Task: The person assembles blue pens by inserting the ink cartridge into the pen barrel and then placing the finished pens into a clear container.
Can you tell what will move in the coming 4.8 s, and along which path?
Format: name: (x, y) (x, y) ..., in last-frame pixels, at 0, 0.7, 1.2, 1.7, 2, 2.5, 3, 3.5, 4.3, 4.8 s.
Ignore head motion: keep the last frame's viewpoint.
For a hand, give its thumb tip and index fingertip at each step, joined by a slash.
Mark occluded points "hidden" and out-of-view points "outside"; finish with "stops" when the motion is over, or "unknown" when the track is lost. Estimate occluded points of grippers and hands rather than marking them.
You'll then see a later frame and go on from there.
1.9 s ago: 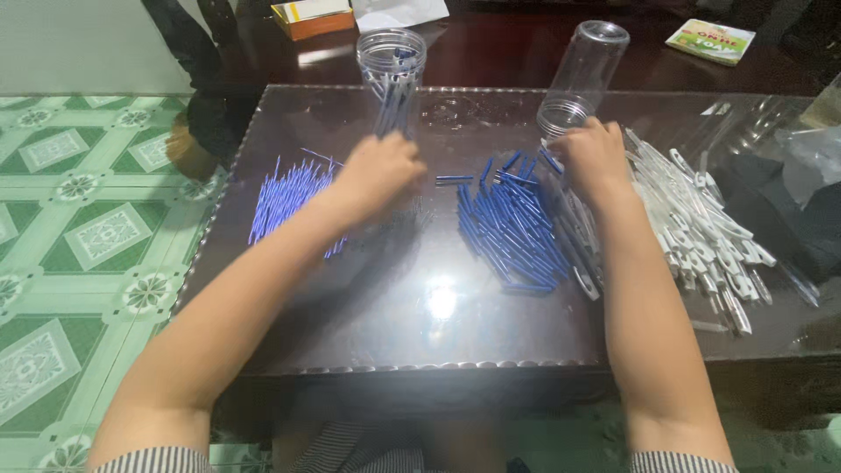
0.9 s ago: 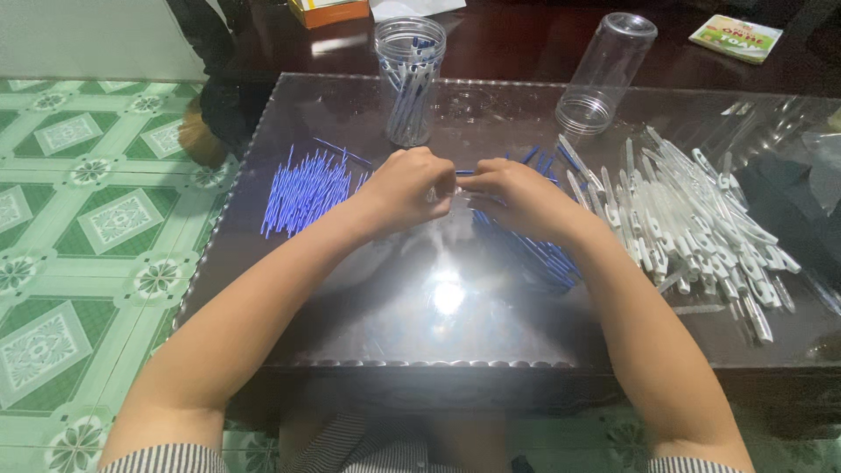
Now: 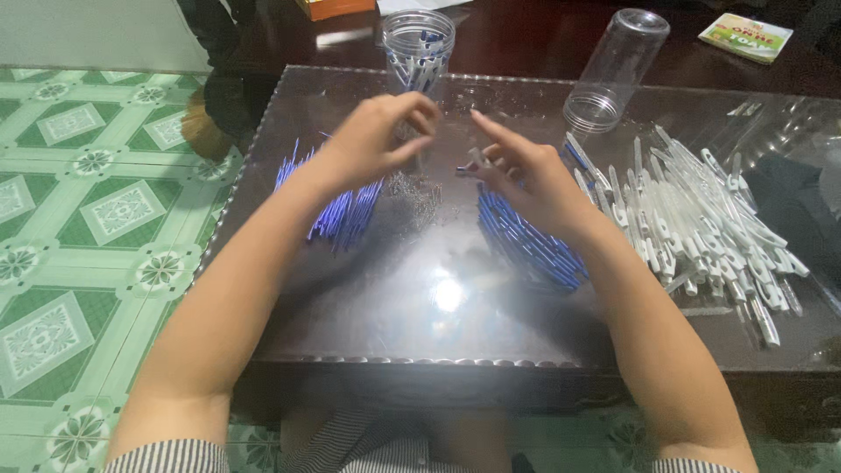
clear pen barrel with white clip: (484, 164) (489, 159) (485, 162) (483, 160) (487, 161) (490, 158) (508, 149) (503, 151) (512, 141) (513, 141)
thin blue ink cartridge: (354, 147) (364, 151) (358, 130) (431, 93) (440, 104) (454, 136) (480, 123) (474, 130) (477, 122) (476, 120)
left hand: (414, 148)/(428, 125) (349, 149)/(353, 144) (338, 118)/(342, 125) (445, 104)/(431, 87) (458, 114)/(443, 99) (486, 156)/(467, 146) (482, 243)/(492, 243) (471, 250)/(481, 251) (423, 85)/(422, 69) (424, 86)/(422, 78)
right hand: (485, 178)/(473, 112) (485, 174)/(474, 114) (481, 177)/(468, 136) (480, 170)/(461, 149) (494, 158)/(469, 148) (496, 160)/(471, 135) (510, 146)/(489, 125) (508, 150)/(484, 131) (518, 140)/(487, 128) (514, 141)/(486, 129)

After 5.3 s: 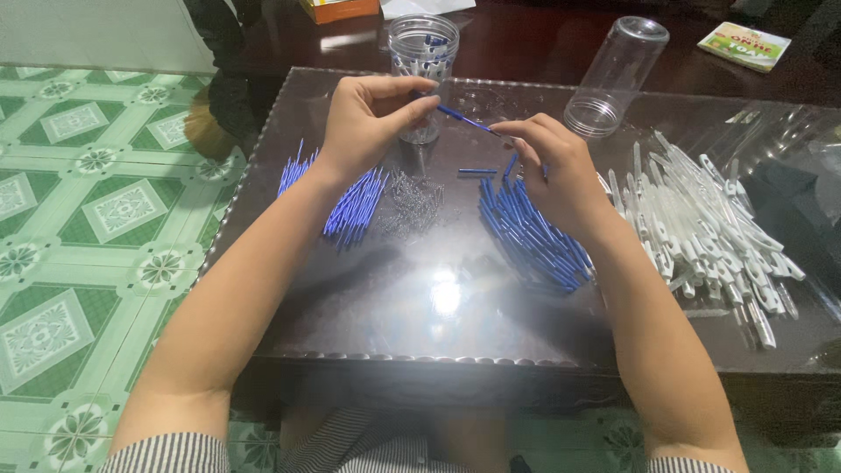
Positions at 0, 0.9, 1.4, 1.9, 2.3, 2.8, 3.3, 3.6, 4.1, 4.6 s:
clear pen barrel with white clip: (515, 143) (473, 113) hidden hidden hidden hidden hidden hidden hidden hidden
clear pen barrel with white clip: hidden hidden hidden hidden (575, 125) (515, 123) (491, 153) (488, 153) (475, 157) (467, 163)
left hand: (438, 105)/(437, 90) (431, 98)/(440, 96) (419, 17)/outside (429, 160)/(426, 147) (444, 210)/(445, 205) (449, 161)/(451, 147) (451, 155)/(457, 149) (450, 157)/(454, 156) (445, 158)/(446, 161) (443, 151)/(442, 166)
right hand: (519, 142)/(494, 131) (509, 147)/(514, 82) (614, 129)/(610, 129) (586, 186)/(585, 179) (583, 139)/(575, 96) (521, 154)/(520, 139) (497, 156)/(488, 160) (493, 153)/(487, 149) (487, 162)/(474, 146) (477, 166)/(463, 159)

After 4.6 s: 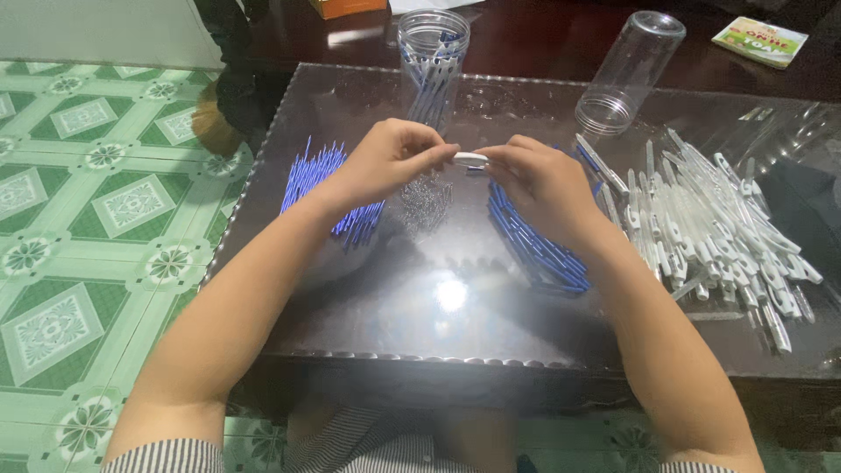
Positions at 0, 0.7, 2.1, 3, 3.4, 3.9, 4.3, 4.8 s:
clear pen barrel with white clip: (481, 160) (523, 129) (512, 158) (571, 129) (565, 132) hidden hidden hidden
thin blue ink cartridge: hidden hidden (462, 146) (531, 114) (521, 118) (464, 166) stops
dark blue pen tube: (488, 168) (488, 168) (488, 168) (471, 159) (463, 154) (431, 180) (428, 173) (429, 173)
left hand: (456, 148)/(455, 163) (369, 174)/(356, 170) (430, 137)/(427, 139) (466, 167)/(473, 165) (451, 165)/(445, 159) (429, 198)/(423, 190) (426, 191)/(419, 185) (426, 190)/(419, 184)
right hand: (490, 164)/(476, 157) (522, 134)/(502, 144) (518, 162)/(484, 144) (578, 135)/(552, 117) (571, 137)/(544, 123) (515, 169)/(487, 165) stops

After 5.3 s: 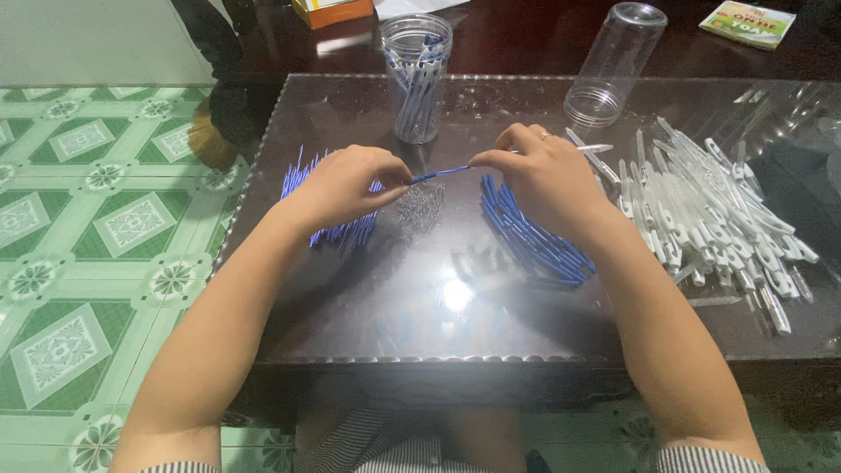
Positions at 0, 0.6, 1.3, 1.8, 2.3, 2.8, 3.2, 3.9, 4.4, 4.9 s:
clear pen barrel with white clip: hidden (442, 187) (423, 116) (403, 26) hidden hidden hidden hidden hidden hidden
clear pen barrel with white clip: (591, 154) (591, 154) (591, 154) (595, 153) (590, 145) (595, 102) (506, 169) (482, 175) (474, 183) (479, 158)
left hand: (404, 188)/(407, 185) (431, 203)/(434, 194) (381, 77)/(399, 84) outside (414, 175)/(418, 167) (400, 188)/(401, 182) (429, 187)/(430, 180) (443, 183)/(439, 178) (449, 185)/(450, 179) (376, 170)/(364, 156)
right hand: (504, 165)/(478, 165) (453, 192)/(430, 170) (474, 166)/(497, 89) (614, 168)/(600, 153) (605, 157)/(609, 141) (595, 83)/(612, 62) (490, 182)/(479, 162) (473, 187)/(457, 169) (470, 192)/(451, 176) (478, 173)/(462, 122)

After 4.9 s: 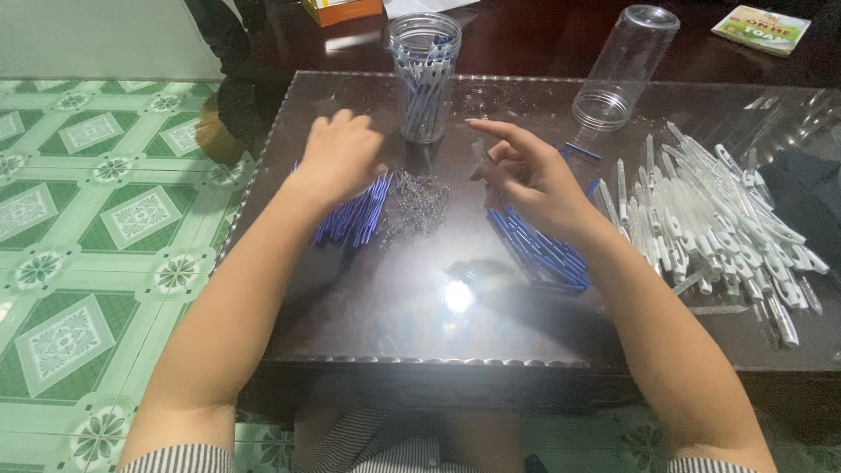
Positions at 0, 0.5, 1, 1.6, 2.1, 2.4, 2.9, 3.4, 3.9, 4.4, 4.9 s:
clear pen barrel with white clip: (486, 160) (500, 161) (513, 161) (509, 167) (531, 145) (526, 153) (534, 133) (530, 140) (527, 140) (485, 158) (471, 173)
thin blue ink cartridge: hidden hidden hidden (459, 164) (485, 136) (478, 144) (484, 115) (476, 127) (477, 126) hidden hidden
dark blue pen tube: hidden hidden hidden hidden hidden hidden (432, 128) (428, 113) (428, 111) hidden hidden
left hand: (382, 170)/(370, 155) (360, 187)/(353, 178) (394, 166)/(403, 153) (424, 161)/(430, 160) (489, 248)/(509, 241) (480, 239)/(489, 235) (429, 101)/(429, 89) (409, 92)/(410, 88) (407, 94)/(406, 90) (471, 164)/(468, 148) (459, 179)/(446, 177)
right hand: (485, 175)/(469, 124) (495, 172)/(478, 147) (505, 164)/(488, 147) (499, 169)/(476, 156) (528, 157)/(510, 138) (523, 159)/(503, 144) (527, 139)/(511, 123) (524, 147)/(501, 133) (523, 148)/(500, 133) (488, 159)/(485, 149) (478, 172)/(468, 160)

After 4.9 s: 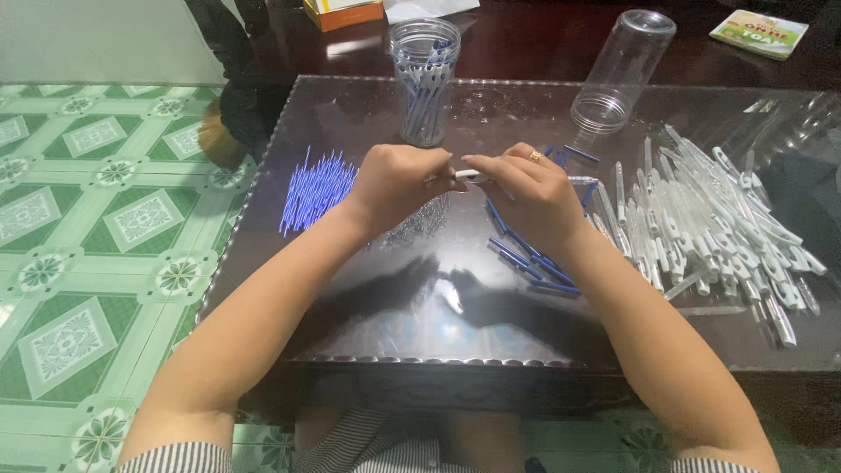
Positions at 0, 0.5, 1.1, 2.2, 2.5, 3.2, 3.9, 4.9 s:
clear pen barrel with white clip: hidden hidden hidden hidden hidden (612, 119) (551, 121) (478, 164)
left hand: (456, 181)/(444, 179) (463, 183)/(447, 175) (471, 160)/(456, 192) (412, 3)/(379, 7) (449, 47)/(428, 25) (481, 234)/(504, 226) (495, 233)/(505, 227) (467, 164)/(471, 162)
right hand: (476, 175)/(465, 162) (478, 173)/(468, 159) (484, 163)/(477, 150) (649, 87)/(665, 68) (635, 173)/(620, 164) (639, 124)/(618, 105) (543, 138)/(528, 109) (481, 169)/(468, 153)

